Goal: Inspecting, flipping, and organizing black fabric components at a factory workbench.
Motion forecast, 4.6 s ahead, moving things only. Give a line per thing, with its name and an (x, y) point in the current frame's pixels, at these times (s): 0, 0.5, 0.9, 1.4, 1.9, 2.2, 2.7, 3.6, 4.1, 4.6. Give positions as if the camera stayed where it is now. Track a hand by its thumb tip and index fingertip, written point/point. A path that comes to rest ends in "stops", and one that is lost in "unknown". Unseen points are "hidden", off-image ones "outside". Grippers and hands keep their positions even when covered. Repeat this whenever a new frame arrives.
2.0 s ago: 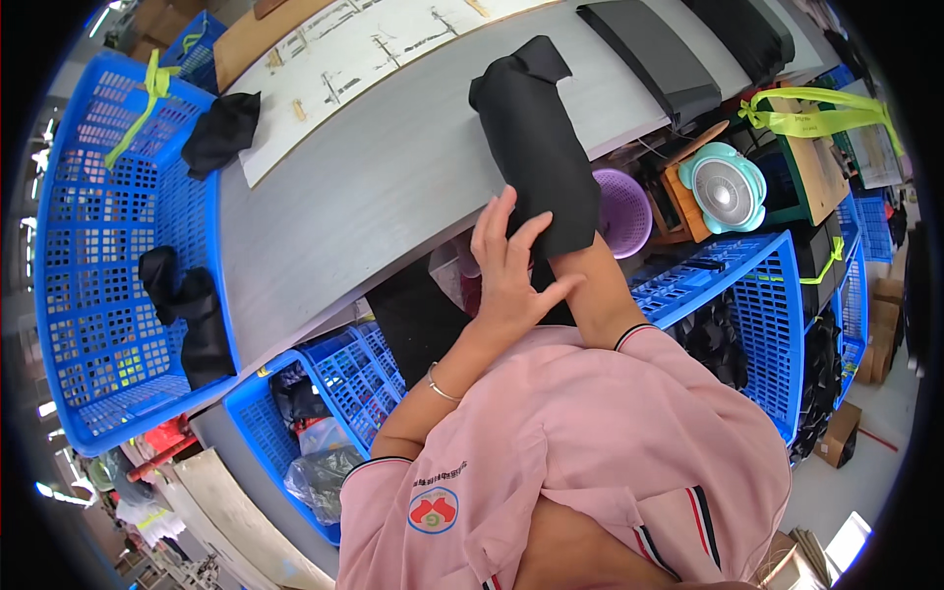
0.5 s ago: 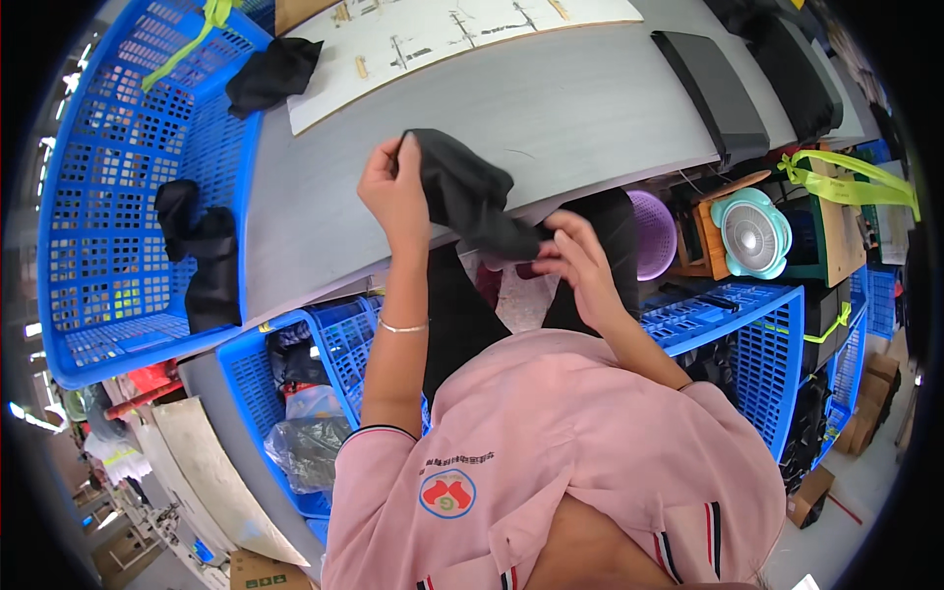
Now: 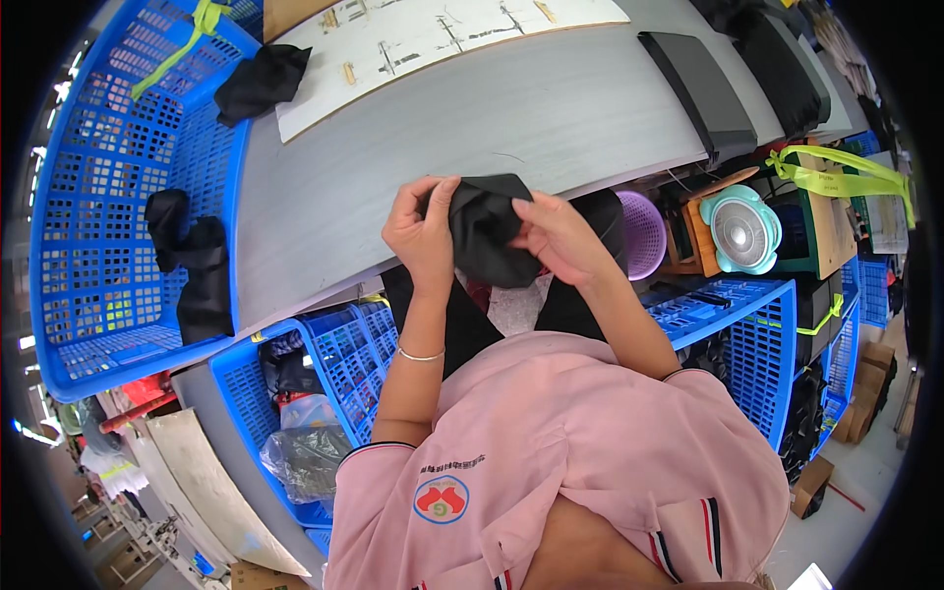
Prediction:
black fabric sleeve with loop: (490, 229) (573, 293) (514, 237) (434, 285) (444, 300) (457, 298) (498, 276) (431, 236) (478, 142) (494, 140)
left hand: (451, 179)/(446, 184) (518, 252)/(546, 247) (478, 202)/(497, 184) (409, 197)/(403, 170) (449, 232)/(436, 196) (458, 266)/(448, 234) (505, 261)/(497, 233) (449, 229)/(446, 212) (427, 227)/(422, 212) (439, 184)/(446, 159)
right hand: (521, 199)/(494, 193) (493, 222)/(486, 224) (466, 290)/(455, 291) (516, 241)/(521, 220) (479, 263)/(473, 235) (512, 236)/(499, 213) (561, 180)/(539, 177) (537, 245)/(540, 235) (568, 129)/(564, 122) (497, 177)/(483, 178)

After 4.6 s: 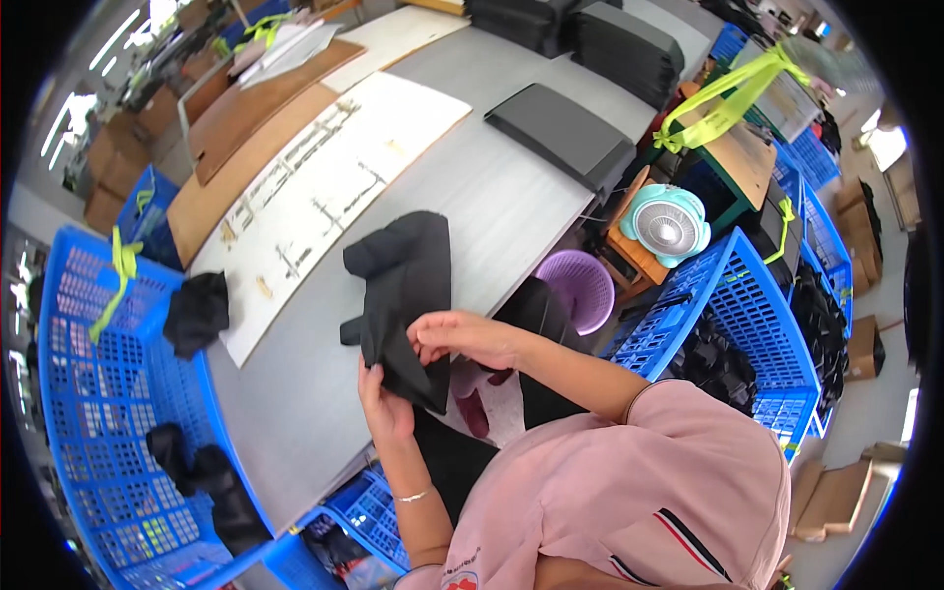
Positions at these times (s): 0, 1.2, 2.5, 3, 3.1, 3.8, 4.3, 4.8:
black fabric sleeve with loop: (404, 302) (390, 280) (379, 303) (379, 303) (379, 303) (372, 292) (412, 293) (442, 276)
stiff black insert panel: (561, 133) (561, 133) (533, 232) (529, 346) (512, 345) (483, 375) (490, 368) (496, 360)
left hand: (377, 364)/(374, 336) (393, 352)/(372, 345) (475, 369)/(483, 351) (526, 356)/(553, 319) (529, 358)/(544, 325) (393, 368)/(381, 351) (492, 387)/(510, 363) (472, 362)/(411, 347)
right hand: (418, 343)/(408, 345) (458, 297)/(458, 272) (548, 276)/(550, 274) (577, 382)/(568, 377) (572, 381)/(566, 374) (522, 388)/(504, 361) (467, 358)/(458, 343) (475, 304)/(456, 291)

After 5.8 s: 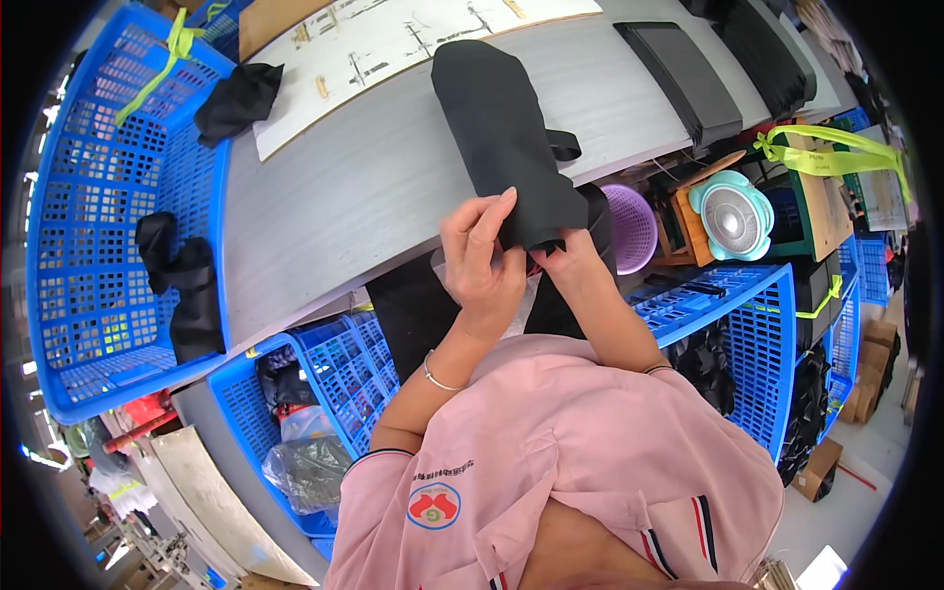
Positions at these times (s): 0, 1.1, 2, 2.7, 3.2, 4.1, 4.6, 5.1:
black fabric sleeve with loop: (504, 145) (513, 141) (483, 134) (486, 162) (482, 231) (483, 246) (479, 220) (489, 210)
left hand: (502, 238)/(512, 198) (471, 244)/(453, 202) (496, 242)/(498, 228) (479, 273)/(470, 263) (453, 248)/(460, 230) (444, 242)/(446, 224) (459, 265)/(461, 247) (470, 246)/(481, 225)
right hand: (538, 192)/(522, 176) (496, 199)/(498, 178) (475, 239)/(472, 223) (482, 250)/(487, 241) (525, 320)/(521, 323) (518, 239)/(518, 222) (524, 250)/(525, 246) (593, 293)/(584, 280)

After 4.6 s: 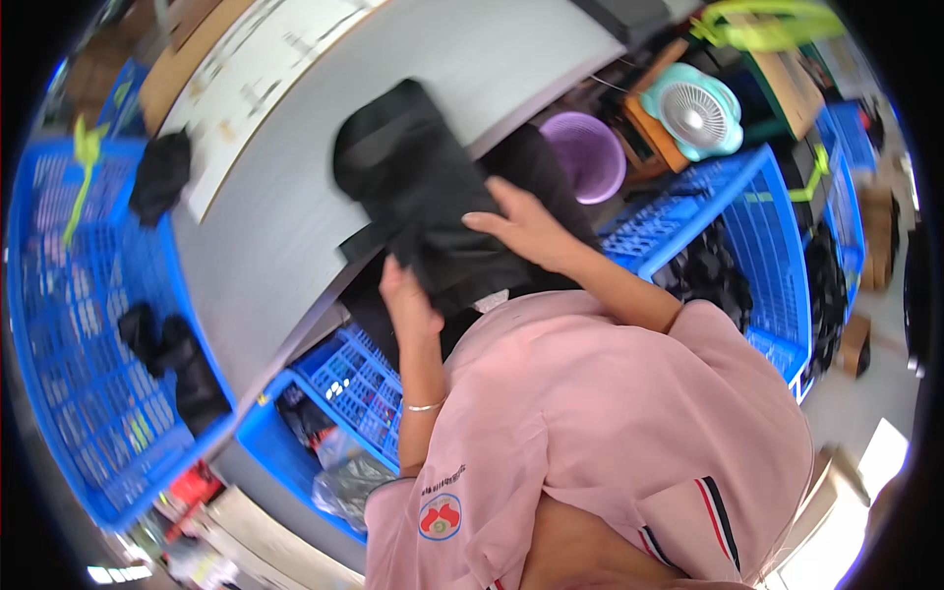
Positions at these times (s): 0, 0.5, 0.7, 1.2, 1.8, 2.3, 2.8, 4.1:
black fabric sleeve with loop: (420, 199) (425, 187) (554, 170) (723, 286) hidden hidden hidden hidden
black fabric sleeve with loop: (159, 176) (159, 176) (159, 176) (159, 176) (159, 176) (159, 176) (176, 174) (496, 206)
left hand: (416, 252)/(413, 232) (413, 232)/(421, 204) (511, 236)/(507, 206) (485, 251)/(487, 236) (417, 236)/(417, 221) (201, 183)/(189, 183) (175, 167)/(168, 172) (577, 315)/(586, 297)
right hand: (475, 215)/(476, 209) (561, 237)/(549, 225) (587, 244)/(580, 211) (714, 298)/(717, 298) (676, 221)/(688, 215) (586, 173)/(586, 152) (508, 186)/(499, 179) (391, 156)/(378, 136)

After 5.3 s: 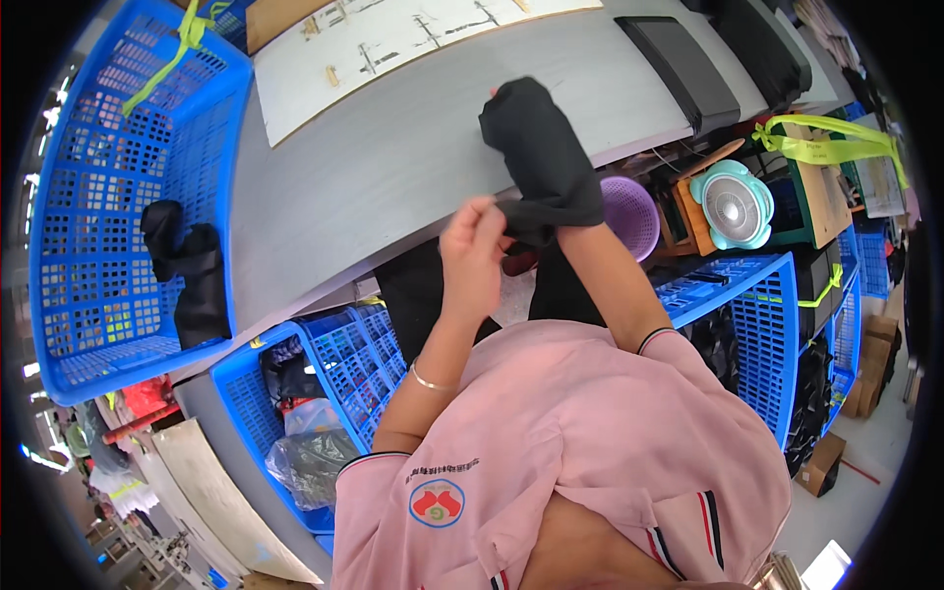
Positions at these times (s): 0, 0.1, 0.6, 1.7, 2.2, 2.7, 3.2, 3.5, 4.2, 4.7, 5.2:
black fabric sleeve with loop: (543, 159) (489, 158) (526, 188) (449, 203) (482, 264) (530, 305) (434, 271) (425, 285) (441, 260) (436, 266) (449, 147)
left hand: (505, 221)/(514, 219) (422, 159)/(438, 162) (375, 175)/(406, 166) (419, 166)/(424, 168) (418, 189)/(433, 189) (507, 280)/(516, 263) (399, 164)/(402, 165) (408, 171)/(406, 157) (490, 239)/(478, 193) (474, 247)/(461, 202) (446, 224)/(438, 199)
right hand: (468, 137)/(488, 114) (445, 193)/(464, 165) (471, 232)/(481, 163) (498, 216)/(524, 153) (510, 207)/(493, 215) (455, 288)/(447, 285) (512, 219)/(509, 218) (495, 254)/(482, 246) (503, 233)/(493, 181) (526, 262)/(517, 249) (526, 76)/(526, 59)

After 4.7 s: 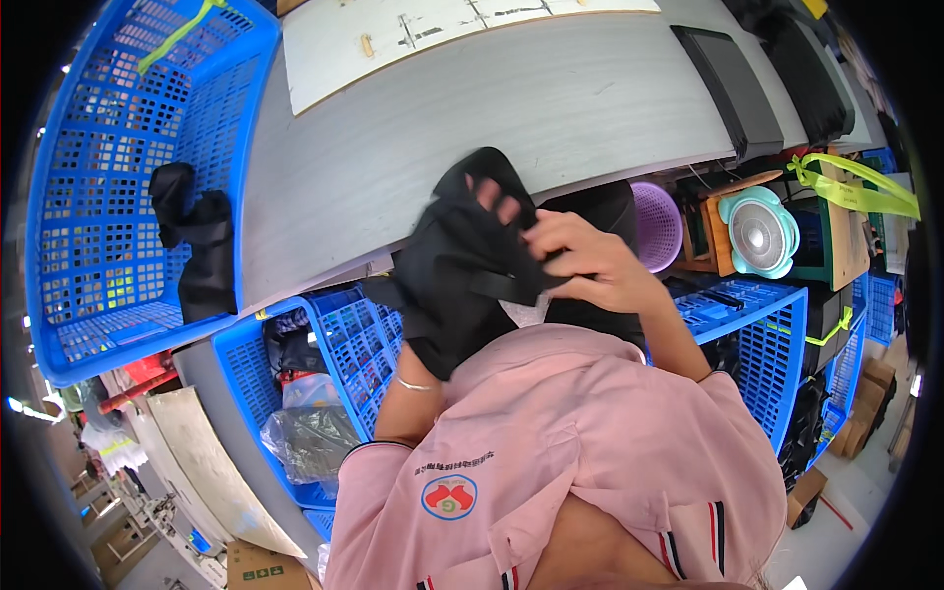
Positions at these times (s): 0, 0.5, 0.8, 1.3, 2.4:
black fabric sleeve with loop: (465, 265) (489, 136) (491, 135) (510, 104) (504, 104)
left hand: (506, 249)/(498, 200) (475, 217)/(469, 189) (418, 201)/(396, 181) (505, 179)/(504, 164) (464, 178)/(446, 148)
right hand: (558, 272)/(552, 258) (580, 74)/(581, 56) (543, 197)/(555, 179) (511, 198)/(513, 173) (562, 150)/(567, 138)

